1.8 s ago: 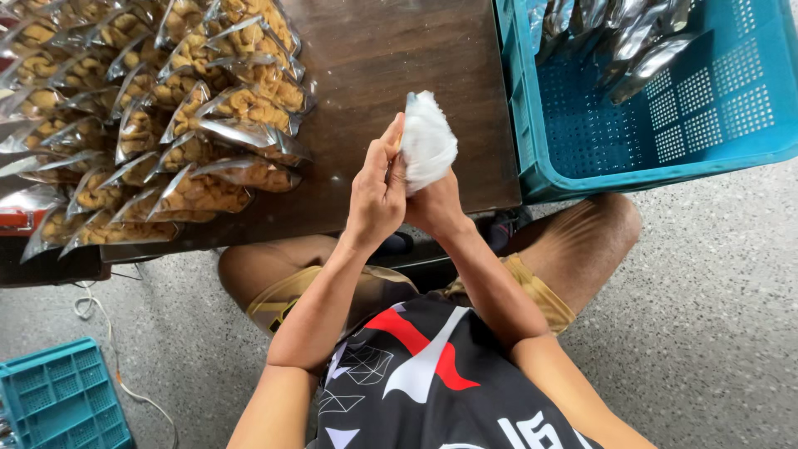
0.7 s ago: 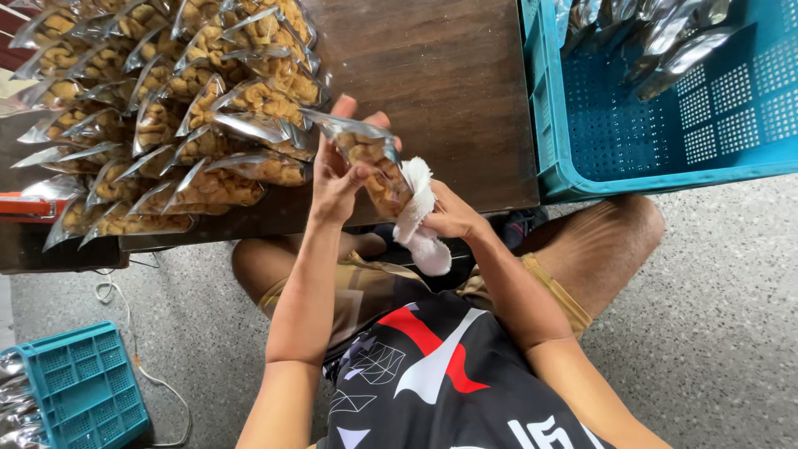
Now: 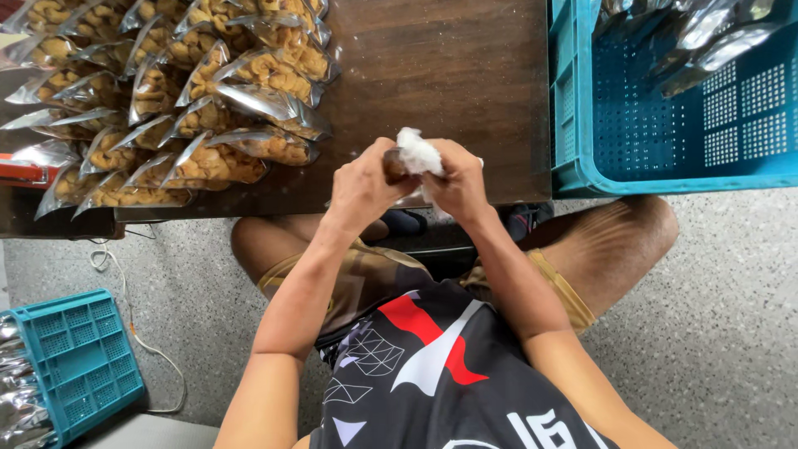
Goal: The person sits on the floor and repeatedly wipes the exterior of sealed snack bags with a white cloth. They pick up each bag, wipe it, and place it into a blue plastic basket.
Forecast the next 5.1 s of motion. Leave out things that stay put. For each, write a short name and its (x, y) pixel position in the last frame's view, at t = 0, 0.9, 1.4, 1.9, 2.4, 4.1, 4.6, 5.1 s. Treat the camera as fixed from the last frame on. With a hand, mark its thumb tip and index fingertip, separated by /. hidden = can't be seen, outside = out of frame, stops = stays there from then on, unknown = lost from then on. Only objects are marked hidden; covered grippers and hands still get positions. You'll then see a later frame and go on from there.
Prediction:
white cloth: (420, 155) (441, 167) (453, 160) (434, 162) (376, 188) (734, 170) (688, 110) (495, 131)
clear and silver snack bag: (394, 167) (402, 168) (415, 161) (402, 161) (331, 191) (257, 177) stops
clear and silver snack bag: hidden hidden hidden hidden hidden (725, 75) (707, 103) (445, 141)
left hand: (417, 180)/(395, 156) (396, 127)/(393, 142) (424, 145)/(417, 146) (412, 149)/(415, 136) (308, 192)/(311, 192) (686, 50)/(693, 46) (623, 151)/(655, 97) (446, 165)/(447, 167)
right hand: (428, 166)/(423, 147) (435, 170)/(433, 154) (454, 155)/(450, 142) (431, 149)/(437, 138) (374, 191)/(373, 178) (747, 168)/(763, 161) (579, 155)/(618, 119) (444, 157)/(461, 120)

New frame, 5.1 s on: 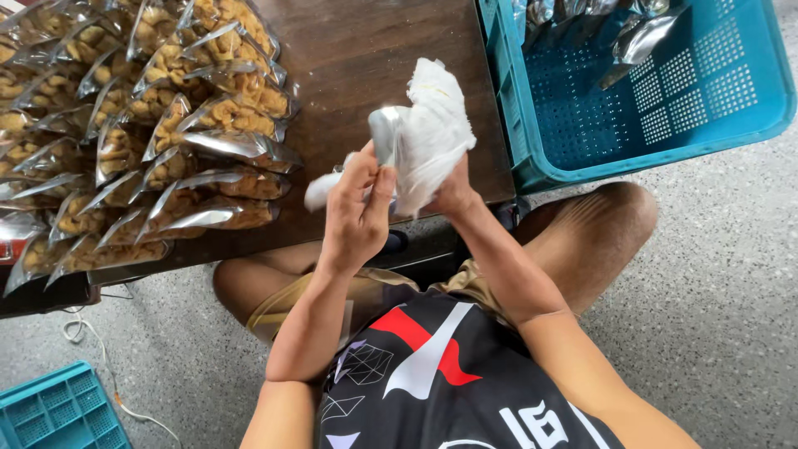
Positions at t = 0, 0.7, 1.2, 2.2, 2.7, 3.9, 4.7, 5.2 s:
white cloth: (434, 131) (420, 183) (436, 153) (422, 155) (415, 162) (426, 156) (614, 128) (647, 131)
clear and silver snack bag: (388, 147) (391, 146) (357, 176) (377, 155) (376, 164) (384, 162) outside outside
left hand: (391, 169)/(392, 170) (345, 167)/(330, 121) (366, 174)/(348, 152) (365, 136)/(349, 136) (369, 141)/(370, 148) (392, 175)/(356, 146) outside/(230, 7) (537, 25)/(537, 24)
right hand: (392, 162)/(401, 126) (406, 198)/(403, 151) (416, 176)/(412, 150) (422, 158)/(420, 152) (412, 172)/(408, 160) (431, 161)/(422, 149) (637, 128)/(637, 104) (637, 116)/(641, 101)

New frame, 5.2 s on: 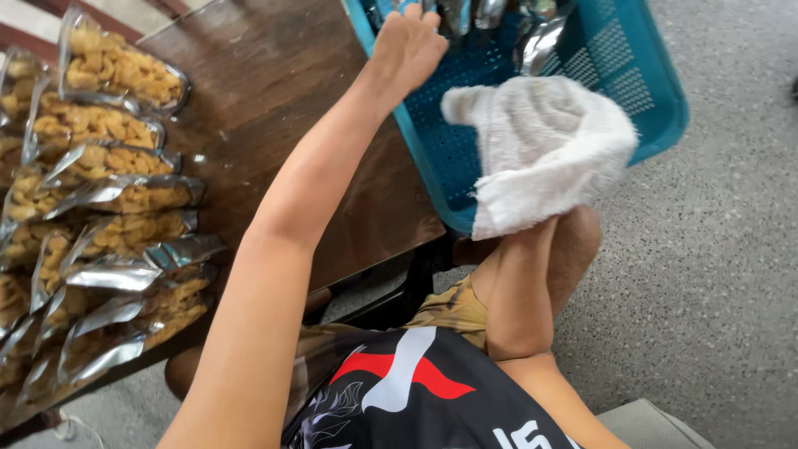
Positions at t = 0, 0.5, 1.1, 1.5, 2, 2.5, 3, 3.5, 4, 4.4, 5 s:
white cloth: (546, 150) (526, 154) (322, 226) (310, 234) (342, 287) (328, 228) (317, 238) (350, 213) (335, 229) stops
clear and silver snack bag: (409, 10) (432, 56) (284, 233) (266, 245) (312, 234) (295, 261) (299, 259) (301, 223) (293, 232) (286, 241) (281, 253)
left hand: (421, 49)/(423, 46) (424, 60)/(402, 64) (292, 280)/(297, 274) (270, 289)/(278, 283) (270, 324)/(221, 250) (308, 279)/(274, 256) (318, 277)/(295, 244) (290, 221)/(282, 224) (276, 220)/(285, 225) (310, 229)/(301, 225) (311, 237)/(306, 232)
right hand: (531, 140)/(535, 117) (490, 144)/(510, 113) (302, 271)/(302, 240) (293, 278)/(292, 246) (323, 288)/(303, 250) (325, 254)/(316, 238) (325, 255)/(316, 242) (348, 219)/(343, 212) (331, 235)/(325, 221) (334, 231)/(328, 215) (335, 231)/(328, 217)

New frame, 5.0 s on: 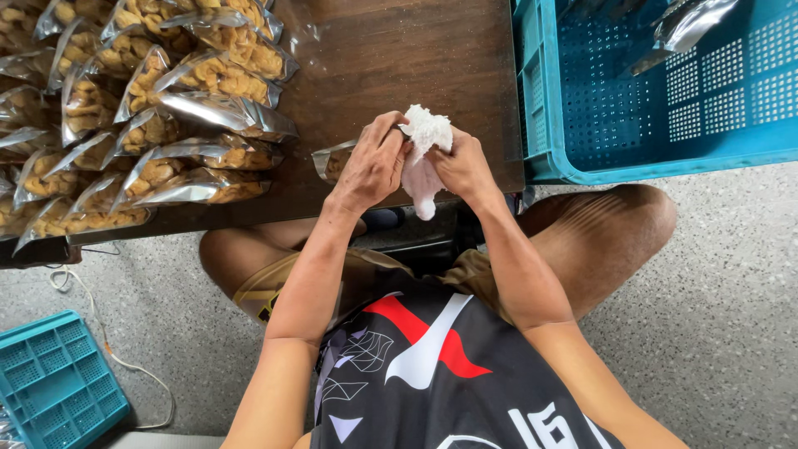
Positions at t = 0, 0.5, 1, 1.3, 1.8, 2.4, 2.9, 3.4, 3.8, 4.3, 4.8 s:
white cloth: (424, 147) (572, 128) (744, 142) outside outside (792, 142) (468, 111) (421, 116) (449, 139) (456, 148) (419, 147)
clear and silver snack bag: (362, 156) (304, 26) outside stops
clear and silver snack bag: (686, 30) (686, 30) (686, 30) (686, 30) (692, 45) (702, 26) (431, 129) (384, 130) (404, 148) (373, 146) (398, 166)
left hand: (407, 143)/(403, 138) (255, 11)/(270, 6) outside (678, 25)/(683, 20) (694, 26)/(715, 23) (697, 45)/(679, 43) (435, 154)/(426, 160) (409, 159)/(409, 150) (366, 173)/(368, 131) (389, 160)/(358, 127) (418, 181)/(398, 144)
right hand: (427, 148)/(422, 133) (577, 108)/(568, 81) (749, 109)/(755, 69) (797, 103)/outside outside (724, 110)/(781, 59) (420, 164)/(458, 113) (401, 170)/(418, 145) (413, 180)/(437, 111) (432, 165)/(428, 142) (419, 164)/(419, 143)

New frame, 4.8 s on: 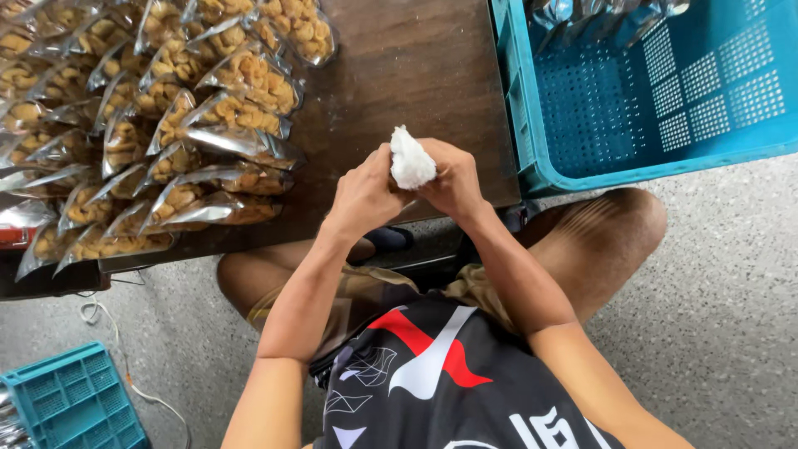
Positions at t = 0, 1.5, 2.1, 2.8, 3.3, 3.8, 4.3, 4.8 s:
white cloth: (410, 160) (422, 175) (421, 177) (422, 175) (421, 171) (413, 158) (495, 109) (631, 117)
clear and silver snack bag: (393, 178) (372, 179) (370, 186) (368, 188) (366, 192) (363, 185) (306, 89) (291, 78)
left hand: (411, 190)/(391, 159) (411, 159)/(397, 156) (409, 158)/(392, 162) (403, 160)/(392, 164) (403, 169)/(401, 161) (392, 160)/(391, 154) (267, 88)/(276, 88) (395, 41)/(394, 24)
right hand: (412, 176)/(410, 155) (426, 180)/(418, 153) (426, 179)/(419, 162) (425, 178)/(417, 162) (423, 170)/(424, 156) (407, 162)/(416, 150) (525, 95)/(512, 81) (641, 100)/(634, 87)

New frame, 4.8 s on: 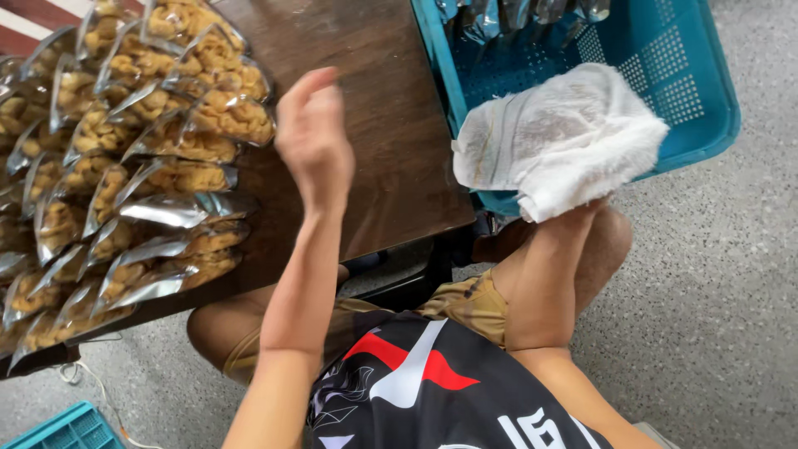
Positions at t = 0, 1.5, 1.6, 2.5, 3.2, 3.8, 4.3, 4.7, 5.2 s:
white cloth: (564, 140) (395, 188) (373, 185) (377, 243) (359, 212) (356, 203) (411, 189) (373, 198) (376, 199)
clear and silver snack bag: hidden (352, 206) (344, 194) (350, 203) (332, 228) (315, 258) (322, 249) (323, 213) (321, 205)
left hand: (323, 102)/(320, 84) (353, 243)/(347, 244) (351, 240)/(348, 233) (309, 253)/(279, 186) (349, 240)/(318, 212) (363, 253)/(345, 219) (343, 244)/(308, 229) (340, 223)/(312, 205) (331, 184)/(324, 192)
right hand: (568, 125)/(564, 110) (358, 228)/(376, 180) (350, 233)/(364, 190) (361, 249)/(349, 218) (355, 229)/(352, 208) (372, 215)/(359, 205) (417, 188)/(402, 185) (382, 204)/(372, 195) (374, 206)/(369, 196)

